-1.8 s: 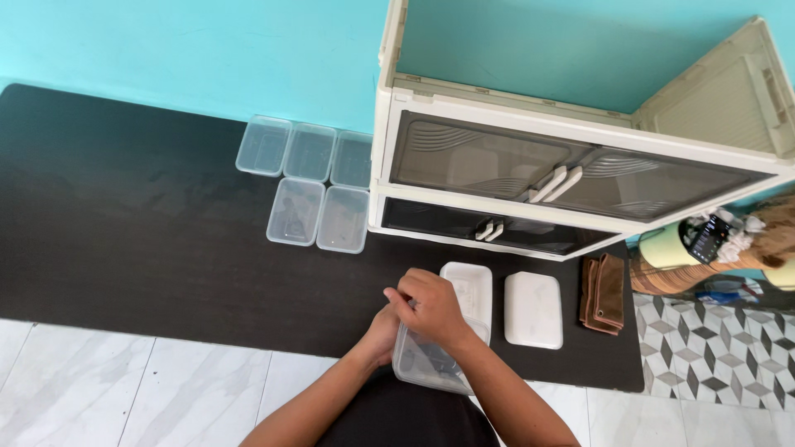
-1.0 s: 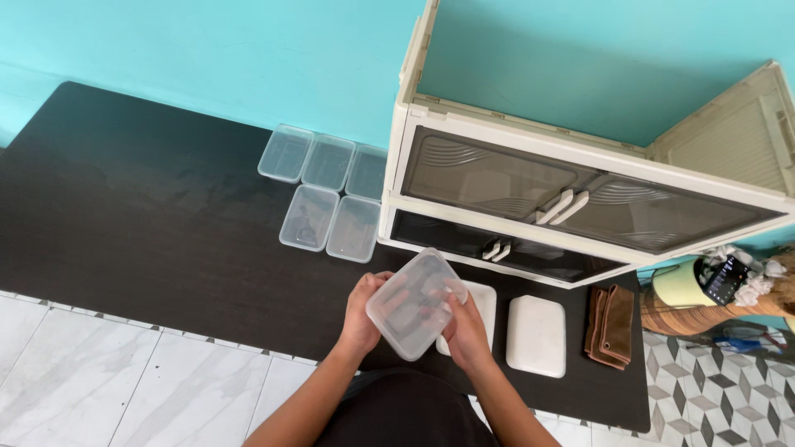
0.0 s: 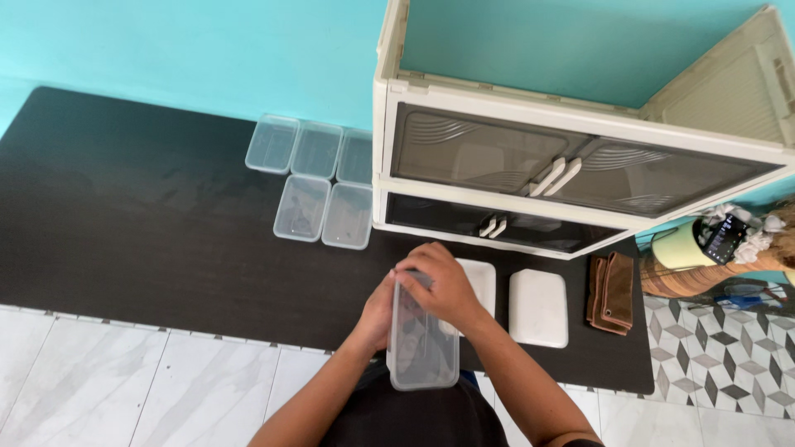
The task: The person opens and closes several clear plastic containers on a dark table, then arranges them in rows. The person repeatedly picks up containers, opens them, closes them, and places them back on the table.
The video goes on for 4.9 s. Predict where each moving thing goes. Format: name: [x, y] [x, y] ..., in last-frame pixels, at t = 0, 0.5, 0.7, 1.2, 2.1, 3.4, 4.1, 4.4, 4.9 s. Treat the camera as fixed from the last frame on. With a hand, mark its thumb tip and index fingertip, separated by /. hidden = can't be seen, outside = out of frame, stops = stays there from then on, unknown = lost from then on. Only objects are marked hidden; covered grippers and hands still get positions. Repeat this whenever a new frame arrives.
clear plastic lid: [426, 330] [431, 332] [432, 339] [436, 339] [436, 335] [410, 325] [423, 338] stops
left hand: [393, 272]/[419, 274] [407, 265]/[428, 270] [407, 270]/[428, 274] [409, 269]/[432, 276] [400, 267]/[430, 270] [383, 283]/[394, 293] [394, 289]/[412, 293] stops
right hand: [400, 278]/[403, 268] [381, 262]/[411, 271] [383, 269]/[414, 277] [381, 276]/[415, 277] [387, 261]/[411, 268] [427, 310]/[424, 293] [362, 288]/[393, 292] stops

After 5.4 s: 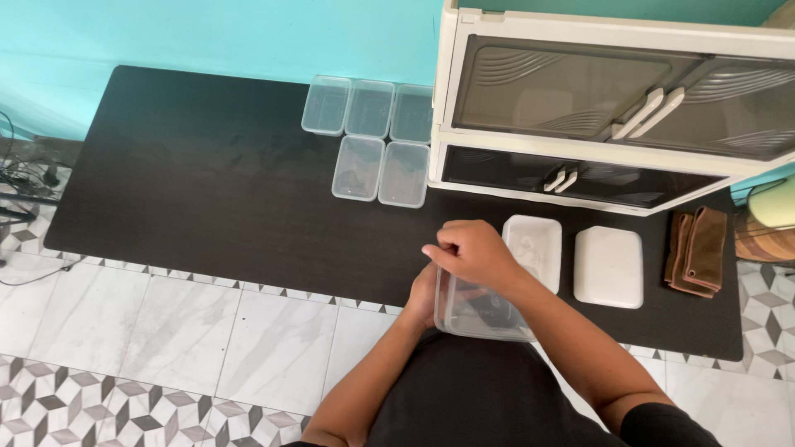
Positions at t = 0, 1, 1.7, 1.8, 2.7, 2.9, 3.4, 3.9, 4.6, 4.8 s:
clear plastic container base: [482, 302] [444, 274] [424, 256] [421, 255] [408, 242] [404, 257] stops
clear plastic lid: [486, 298] [444, 266] [471, 221] [496, 208] [499, 249] [488, 264] [520, 273] [581, 256] [581, 266] [574, 269]
left hand: [440, 251]/[467, 252] [410, 242]/[416, 246] [382, 228]/[401, 223] [378, 230]/[396, 225] [391, 237]/[379, 220] [431, 233]/[426, 210] [520, 248]/[535, 234] [565, 267]/[560, 250] [575, 291]/[575, 271] [568, 292]/[570, 275]
right hand: [427, 252]/[456, 254] [398, 253]/[402, 220] [455, 269]/[469, 190] [480, 252]/[494, 182] [549, 244]/[482, 229] [541, 248]/[471, 246] [592, 255]/[512, 278] [644, 272]/[615, 256] [620, 282]/[625, 263] [614, 288]/[619, 266]

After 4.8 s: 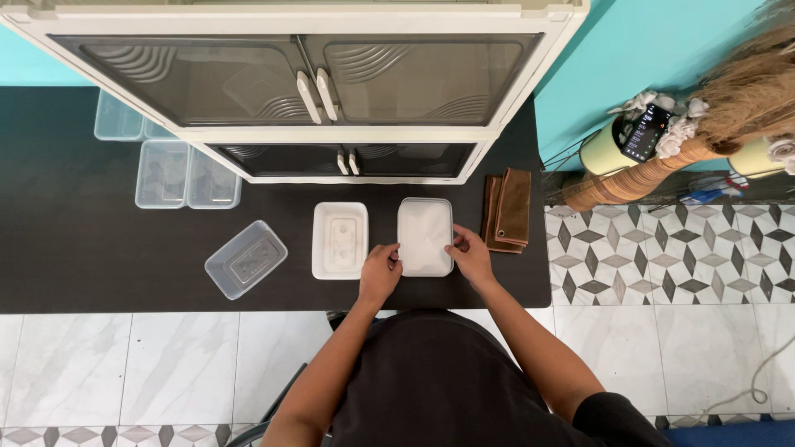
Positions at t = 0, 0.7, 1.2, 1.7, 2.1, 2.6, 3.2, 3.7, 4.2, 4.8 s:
clear plastic container base: [246, 260] [246, 260] [246, 260] [246, 260] [246, 260] [245, 239] [263, 231] [245, 233] [282, 214] [319, 211]
clear plastic lid: [425, 237] [427, 241] [426, 248] [420, 246] [408, 223] stops
left hand: [398, 260]/[399, 244] [399, 268]/[400, 249] [398, 285]/[392, 265] [339, 294]/[336, 279] [262, 278]/[260, 272] [200, 249]/[189, 251] [217, 242]/[211, 232] [215, 260]/[210, 239] [240, 242]/[243, 227] [283, 236]/[280, 212]
right hand: [446, 249]/[452, 227] [447, 257]/[453, 232] [449, 256]/[453, 232] [408, 265]/[419, 240] [363, 247]/[371, 227] [266, 266]/[273, 262] [264, 263]/[283, 243] [255, 258]/[266, 233] [298, 228]/[301, 214] [345, 221]/[350, 215]

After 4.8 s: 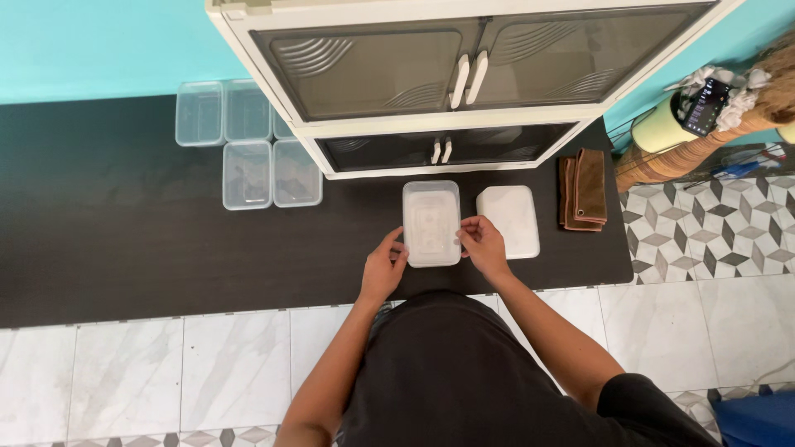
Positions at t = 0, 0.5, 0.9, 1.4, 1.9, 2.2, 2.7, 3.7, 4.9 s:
clear plastic container base: [431, 223] [443, 234] [449, 238] [429, 234] stops
clear lidded plastic container: [200, 113] [200, 113] [200, 113] [200, 113] [200, 113] [200, 113] [200, 113] [200, 113] [217, 132]
left hand: [407, 251]/[401, 227] [423, 265]/[414, 243] [430, 270]/[420, 247] [411, 276]/[403, 259] [349, 279]/[343, 280] [309, 281]/[307, 280] [250, 266]/[210, 251] [254, 275]/[204, 247] [260, 276]/[208, 247]
right hand: [460, 232]/[462, 225] [470, 243]/[473, 237] [477, 247]/[475, 230] [470, 239]/[467, 226] [374, 256]/[369, 243] [328, 261]/[324, 247] [281, 247]/[282, 230] [243, 147]/[244, 157] [249, 161]/[247, 170]

